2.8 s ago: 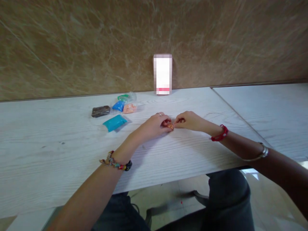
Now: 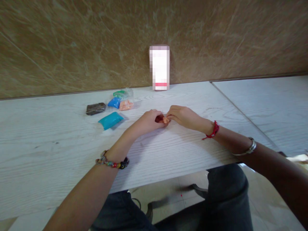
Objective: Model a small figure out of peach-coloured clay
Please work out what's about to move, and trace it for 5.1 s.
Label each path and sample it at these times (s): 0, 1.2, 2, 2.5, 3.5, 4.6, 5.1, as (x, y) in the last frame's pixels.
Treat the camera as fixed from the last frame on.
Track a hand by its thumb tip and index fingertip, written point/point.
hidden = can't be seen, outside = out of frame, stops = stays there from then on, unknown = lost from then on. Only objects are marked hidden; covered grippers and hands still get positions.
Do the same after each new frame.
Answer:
left hand: (167, 124)/(163, 123) (161, 118)/(163, 112) (104, 112)/(99, 112) (100, 107)/(95, 104) (99, 110)/(94, 107) (125, 109)/(117, 110) (125, 109)/(120, 111)
right hand: (168, 117)/(167, 120) (175, 114)/(174, 117) (128, 99)/(126, 99) (125, 94)/(123, 90) (126, 95)/(125, 97) (128, 104)/(133, 105) (125, 104)/(131, 104)

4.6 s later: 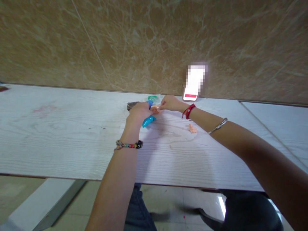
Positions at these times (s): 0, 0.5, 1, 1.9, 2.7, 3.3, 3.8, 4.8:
left hand: (158, 111)/(150, 110) (158, 111)/(152, 112) (156, 111)/(151, 111) (143, 106)/(139, 105) (160, 105)/(160, 102) (162, 110)/(159, 106) (159, 110)/(155, 110) (159, 112)/(153, 111)
right hand: (160, 108)/(163, 109) (158, 107)/(161, 107) (162, 105)/(163, 106) (161, 96)/(161, 96) (181, 106)/(179, 102) (177, 110)/(177, 107) (164, 103)/(162, 102) (159, 110)/(163, 110)

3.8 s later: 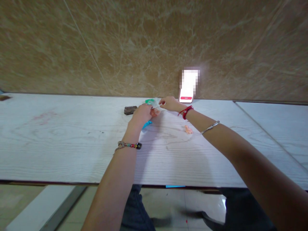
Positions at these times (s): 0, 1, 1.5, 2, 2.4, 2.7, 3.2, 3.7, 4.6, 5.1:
pinch of peach clay: hidden hidden hidden hidden (162, 108) (174, 99) (202, 117) (198, 122) stops
left hand: (156, 113)/(152, 113) (156, 115)/(151, 114) (153, 114)/(151, 114) (151, 115)/(151, 113) (156, 114)/(151, 114) (154, 113)/(150, 114) (190, 119)/(191, 112) (195, 120)/(195, 123) (198, 122)/(197, 123) (200, 122)/(197, 123)
right hand: (161, 106)/(159, 105) (156, 113)/(160, 112) unknown

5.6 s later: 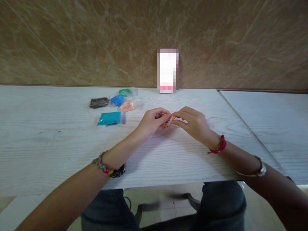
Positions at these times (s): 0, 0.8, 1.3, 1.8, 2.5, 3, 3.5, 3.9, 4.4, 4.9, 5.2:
pinch of peach clay: (172, 118) (172, 118) (177, 111) (175, 114) (172, 116) (172, 115) (174, 115) (174, 116) (174, 117) (174, 122) (171, 119)
left hand: (172, 116)/(171, 118) (171, 117)/(171, 119) (152, 106)/(152, 109) (157, 108)/(159, 105) (169, 113)/(168, 113) (169, 114)/(169, 118) (150, 102)/(152, 104) (149, 105)/(151, 107) (150, 106)/(152, 108) (152, 108)/(154, 110) (154, 108)/(155, 111)
right hand: (172, 121)/(171, 119) (173, 119)/(175, 122) (179, 113)/(179, 116) (174, 116)/(176, 116) (172, 119)/(172, 113) (172, 117)/(172, 118) (175, 117)/(171, 116) (175, 118)/(173, 120) (176, 117)/(174, 120) (173, 122)/(173, 123) (174, 119)/(170, 123)

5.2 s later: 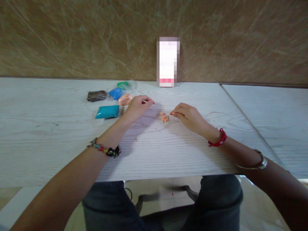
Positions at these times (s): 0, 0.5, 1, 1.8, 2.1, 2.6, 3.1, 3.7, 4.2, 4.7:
pinch of peach clay: (171, 114) (172, 117) (173, 117) (170, 115) (171, 113) (171, 111) (174, 108) (169, 119) (170, 122) (170, 114)
left hand: (153, 102)/(154, 105) (155, 104)/(156, 107) (159, 106)/(159, 109) (170, 115)/(169, 118) (172, 113)/(169, 117) (170, 111)/(169, 116) (147, 104)/(147, 105) (152, 109)/(150, 109) (151, 109)/(150, 110) (169, 115)/(169, 117)
right hand: (173, 113)/(170, 117) (172, 119)/(170, 120) (173, 117)/(174, 117) (172, 116)/(176, 115) (172, 114)/(176, 114) (173, 112)/(172, 115) (175, 109)/(173, 109) (171, 121)/(169, 121) (173, 122)/(172, 125) (171, 114)/(170, 114)

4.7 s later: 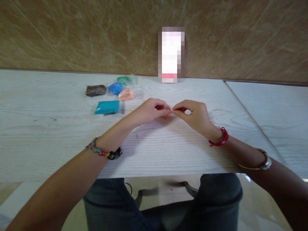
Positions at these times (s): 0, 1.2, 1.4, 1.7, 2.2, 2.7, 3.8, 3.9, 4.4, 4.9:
pinch of peach clay: (172, 111) (176, 111) (174, 109) (175, 110) (176, 111) (175, 110) (178, 110) (178, 107) (176, 108) (170, 113)
left hand: (171, 112)/(171, 114) (154, 95)/(159, 98) (151, 96)/(155, 97) (151, 98)/(156, 99) (152, 98)/(156, 99) (153, 99)/(157, 100) (153, 99)/(157, 100) (153, 99)/(157, 100) (157, 101)/(158, 105) (156, 101)/(157, 104)
right hand: (173, 111)/(172, 111) (176, 111)/(175, 113) (177, 110)/(177, 114) (176, 122)/(175, 110) (177, 116)/(175, 115) (178, 112)/(173, 112) (180, 110)/(176, 111) (179, 109)/(174, 106) (177, 110)/(176, 111) (171, 115)/(169, 115)

